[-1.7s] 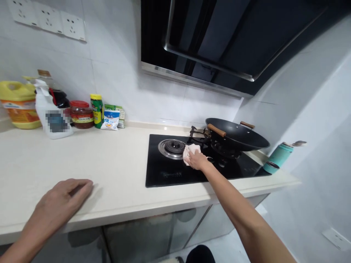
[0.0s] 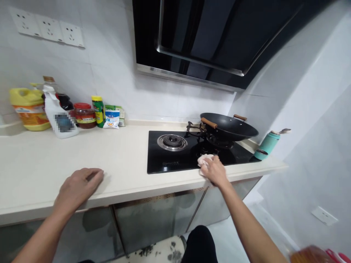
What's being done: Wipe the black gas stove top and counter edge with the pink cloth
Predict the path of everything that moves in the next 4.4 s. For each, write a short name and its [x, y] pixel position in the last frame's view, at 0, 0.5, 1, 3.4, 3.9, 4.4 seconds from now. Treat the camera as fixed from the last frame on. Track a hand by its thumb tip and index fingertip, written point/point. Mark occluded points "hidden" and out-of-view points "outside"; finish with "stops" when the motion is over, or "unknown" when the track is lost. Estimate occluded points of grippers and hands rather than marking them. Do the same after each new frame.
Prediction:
pink cloth: [205, 161] [141, 172] [167, 167] hidden [155, 146] [171, 165]
left hand: [102, 173]/[100, 174] [101, 173]/[101, 174] [95, 175]/[99, 176] [136, 155]/[138, 155] [130, 153]/[131, 154] [156, 159]/[157, 154]
right hand: [204, 166]/[204, 162] [140, 176]/[142, 171] [170, 153]/[167, 156] unknown

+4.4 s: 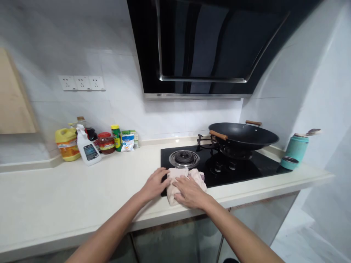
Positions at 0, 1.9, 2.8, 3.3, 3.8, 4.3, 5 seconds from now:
pink cloth: [185, 183] [48, 217] [212, 200] [229, 196] [169, 214] [82, 234] [91, 218]
left hand: [169, 179]/[169, 172] [70, 211]/[56, 208] [218, 220]/[224, 197] [239, 203]/[240, 191] [171, 231]/[173, 205] [71, 253]/[84, 220] [115, 202]/[108, 191]

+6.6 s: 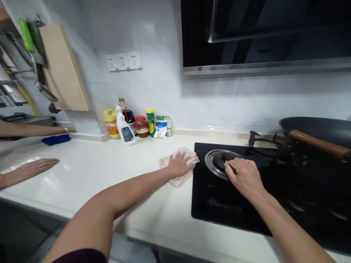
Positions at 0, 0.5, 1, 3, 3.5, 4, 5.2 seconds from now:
pink cloth: [179, 166] [141, 215] [139, 165] [186, 168] [201, 144] [227, 144] [208, 195]
left hand: [193, 163]/[191, 157] [157, 226]/[161, 199] [156, 159]/[149, 153] [199, 161]/[198, 156] [215, 141]/[213, 139] [242, 148]/[238, 141] [233, 209]/[229, 189]
right hand: [227, 164]/[227, 170] [226, 171]/[227, 177] [218, 172]/[218, 177] [244, 160]/[240, 163] [214, 180]/[215, 189] [229, 168]/[227, 179] [243, 158]/[241, 164]

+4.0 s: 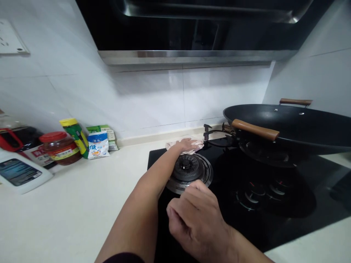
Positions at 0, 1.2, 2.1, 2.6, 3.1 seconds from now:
pink cloth: [185, 146] [162, 243] outside hidden outside
left hand: [199, 148]/[195, 140] [194, 255]/[188, 215] outside outside outside
right hand: [173, 205]/[176, 222] [196, 170]/[196, 175] outside/[258, 259] outside/[284, 258] unknown

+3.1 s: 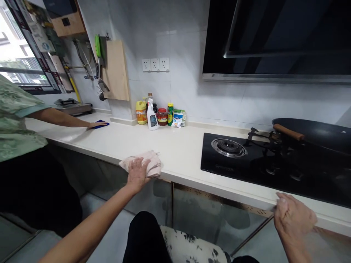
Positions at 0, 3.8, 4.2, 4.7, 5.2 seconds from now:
pink cloth: [143, 164] [261, 193] [329, 191] [299, 190] [271, 189]
left hand: [147, 176]/[148, 161] [174, 158]/[169, 159] [166, 153]/[163, 157] [166, 153]/[162, 157] unknown

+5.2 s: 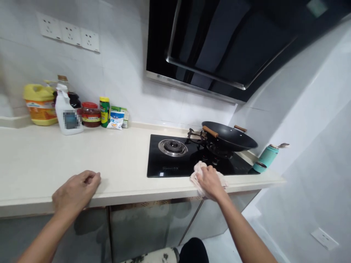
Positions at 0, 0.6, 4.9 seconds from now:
pink cloth: [205, 180] [195, 153] [230, 193]
right hand: [198, 174]/[202, 170] [191, 145]/[193, 142] [224, 184]/[220, 179]

